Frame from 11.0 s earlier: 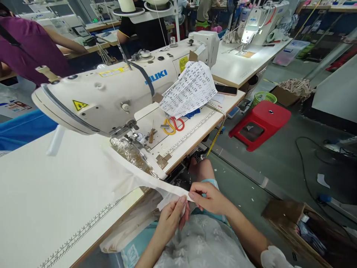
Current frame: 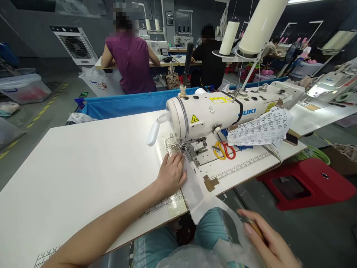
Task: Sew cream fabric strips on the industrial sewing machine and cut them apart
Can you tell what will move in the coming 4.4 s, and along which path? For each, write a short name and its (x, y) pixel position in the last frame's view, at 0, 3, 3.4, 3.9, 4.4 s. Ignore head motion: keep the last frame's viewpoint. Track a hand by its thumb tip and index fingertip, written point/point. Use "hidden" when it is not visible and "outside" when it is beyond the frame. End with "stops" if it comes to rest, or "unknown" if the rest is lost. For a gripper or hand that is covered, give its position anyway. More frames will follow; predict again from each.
sheer cream fabric strip: (202, 201) (216, 200) (214, 197) (204, 188) (199, 181)
wooden-handled awl: (254, 226) (259, 248) (248, 235) (233, 216) (223, 203)
right hand: (238, 219)/(231, 208) (253, 244)/(242, 249) (241, 231)/(232, 235) (228, 215)/(220, 219) (217, 201)/(212, 204)

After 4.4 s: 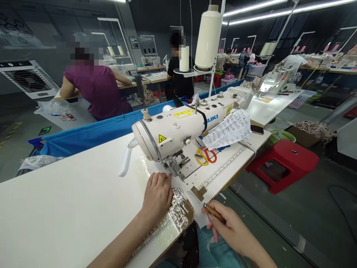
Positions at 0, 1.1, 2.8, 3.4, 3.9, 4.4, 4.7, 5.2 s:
sheer cream fabric strip: (187, 195) (178, 189) (174, 189) (168, 187) (168, 185) stops
wooden-handled awl: (213, 212) (203, 218) hidden hidden hidden hidden hidden hidden
right hand: (207, 213)/(204, 216) (198, 218)/(193, 220) (178, 216)/(173, 206) (178, 190)/(175, 181) stops

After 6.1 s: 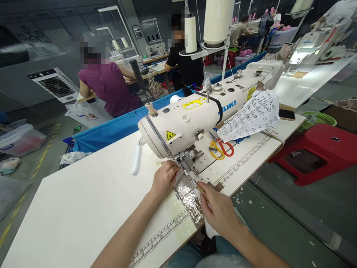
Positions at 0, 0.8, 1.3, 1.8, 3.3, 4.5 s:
sheer cream fabric strip: (191, 181) (212, 206) (216, 213) (209, 216) (193, 197) (182, 184)
wooden-handled awl: (200, 189) (231, 221) (229, 216) (223, 212) (195, 184) hidden
left hand: (177, 169)/(180, 169) (179, 178)/(186, 168) (177, 178)/(184, 168) (175, 179)/(185, 167) (178, 174)/(184, 169) (175, 164)/(176, 167)
right hand: (203, 194)/(196, 184) (226, 222)/(221, 224) (224, 216)/(218, 215) (219, 215)/(213, 215) (201, 187)/(194, 184) (195, 183)/(191, 175)

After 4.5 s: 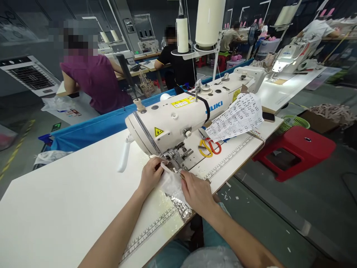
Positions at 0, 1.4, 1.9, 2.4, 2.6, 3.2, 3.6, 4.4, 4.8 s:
sheer cream fabric strip: (172, 182) (141, 185) (141, 185) (141, 185) (141, 185) (141, 185) (141, 185) (141, 185) (156, 182)
red and yellow scissors: (209, 147) (205, 146) (218, 155) (232, 198) (228, 197) (218, 196) (219, 196) (221, 187) (191, 194)
left hand: (165, 162)/(166, 165) (193, 222)/(196, 219) (207, 226)/(202, 202) (204, 223)/(199, 203) (201, 219)/(197, 202) (197, 205)/(204, 208) (196, 207)/(204, 211) (172, 211)/(179, 212) (148, 161)/(149, 162)
right hand: (183, 180)/(180, 173) (207, 147)/(210, 145) (217, 158)/(223, 158) (236, 199)/(245, 193) (232, 204)/(241, 191) (224, 214)/(231, 192) (223, 213)/(230, 188) (217, 193)/(229, 185) (200, 189)/(200, 191)

